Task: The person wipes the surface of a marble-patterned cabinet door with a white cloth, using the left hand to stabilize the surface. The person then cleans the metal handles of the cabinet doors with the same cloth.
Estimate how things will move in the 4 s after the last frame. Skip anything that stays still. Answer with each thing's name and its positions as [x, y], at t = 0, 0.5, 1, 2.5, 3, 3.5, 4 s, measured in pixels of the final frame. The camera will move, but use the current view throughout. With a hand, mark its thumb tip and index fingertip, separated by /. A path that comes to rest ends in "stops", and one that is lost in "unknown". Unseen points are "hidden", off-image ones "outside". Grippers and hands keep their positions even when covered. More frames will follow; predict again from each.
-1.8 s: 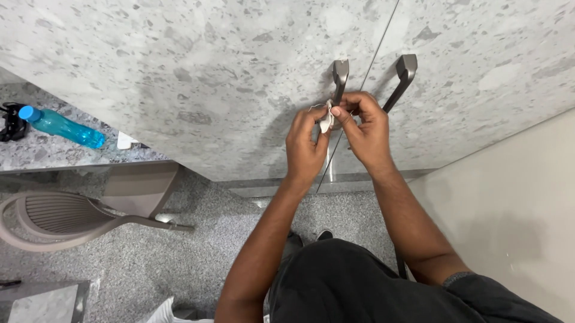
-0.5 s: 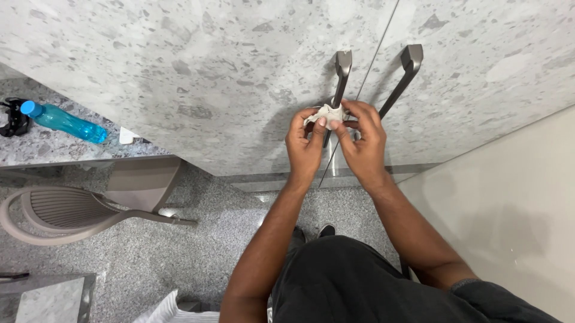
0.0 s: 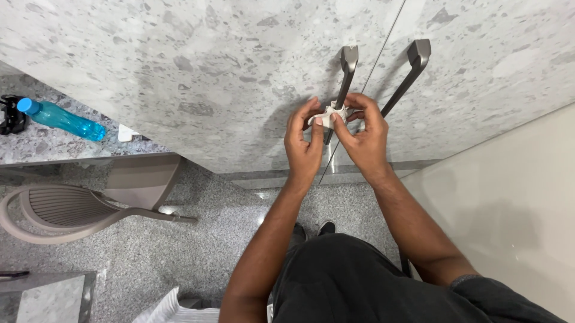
small white cloth: [330, 116] [330, 116] [332, 117] [332, 122] [333, 126] [334, 134] [334, 131]
left hand: [320, 119]/[315, 99] [329, 118]/[317, 122] [338, 129]/[328, 108] [336, 131]/[325, 111] [330, 124]/[324, 106] [329, 123]/[328, 115] [329, 124]/[328, 116]
right hand: [334, 117]/[349, 96] [339, 118]/[347, 103] [338, 119]/[342, 107] [342, 127]/[347, 117] [328, 146]/[339, 114] [330, 140]/[333, 123] [337, 132]/[338, 120]

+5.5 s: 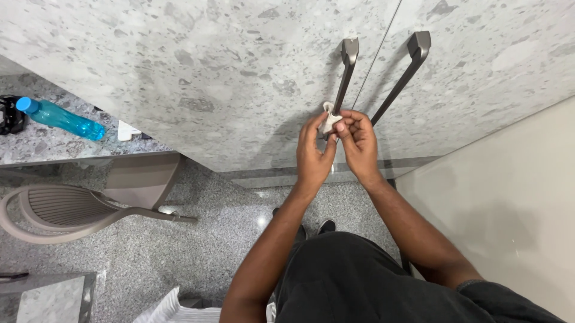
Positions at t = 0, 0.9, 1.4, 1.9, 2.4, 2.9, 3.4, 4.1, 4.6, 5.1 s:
small white cloth: [330, 121] [328, 126] [334, 128] [337, 125] [337, 124] [334, 132] [329, 131] [327, 137] [334, 137] [338, 136]
left hand: [334, 135]/[323, 114] [335, 131]/[328, 120] [341, 131]/[326, 117] [331, 125]/[331, 117] [335, 132]/[327, 119] [330, 135]/[327, 126] [331, 145]/[321, 122] [331, 141]/[326, 125] [328, 143]/[329, 123] [337, 142]/[331, 130]
right hand: [339, 126]/[341, 113] [336, 116]/[339, 111] [342, 137]/[347, 124] [337, 135]/[340, 117] [338, 131]/[337, 118] [333, 140]/[333, 128] [332, 136]/[338, 132] [339, 132]/[339, 127] [338, 142]/[345, 129] [336, 141]/[343, 127]

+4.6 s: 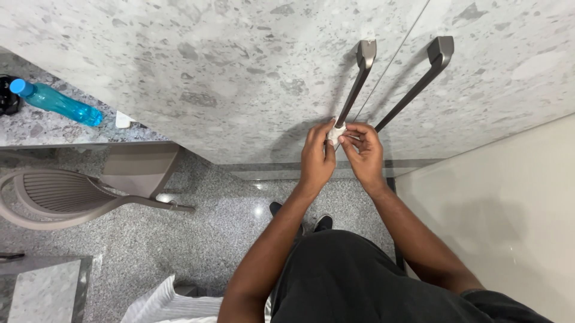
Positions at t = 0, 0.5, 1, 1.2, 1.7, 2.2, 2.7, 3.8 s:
small white cloth: [336, 135] [340, 133] [330, 136] [329, 140] [329, 145] [332, 141] [347, 134] [323, 141]
left hand: [330, 140]/[333, 120] [339, 140]/[334, 127] [329, 141]/[322, 129] [331, 143]/[323, 130] [325, 140]/[321, 133] [330, 140]/[324, 131] [336, 142]/[329, 133] [323, 143]/[316, 125]
right hand: [340, 139]/[348, 127] [338, 139]/[347, 125] [337, 139]/[341, 132] [338, 137]/[342, 132] [331, 146]/[329, 139] [340, 148]/[341, 133] [349, 136]/[352, 130] [322, 153]/[324, 148]

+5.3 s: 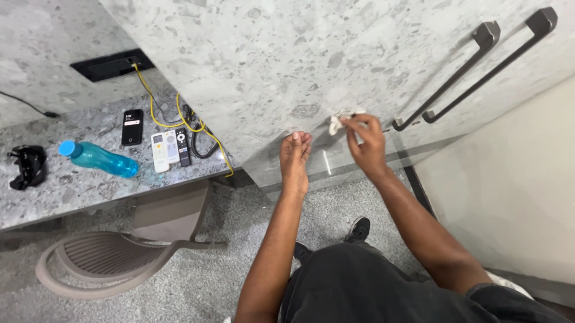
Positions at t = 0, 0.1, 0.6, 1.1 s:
small white cloth: [341, 122] [353, 115] [367, 114] [316, 125]
left hand: [295, 135]/[302, 135] [293, 136]/[300, 135] [254, 148]/[261, 146] [244, 149]/[266, 151]
right hand: [347, 128]/[342, 121] [360, 120]/[359, 111] [366, 120]/[378, 111] [314, 134]/[325, 120]

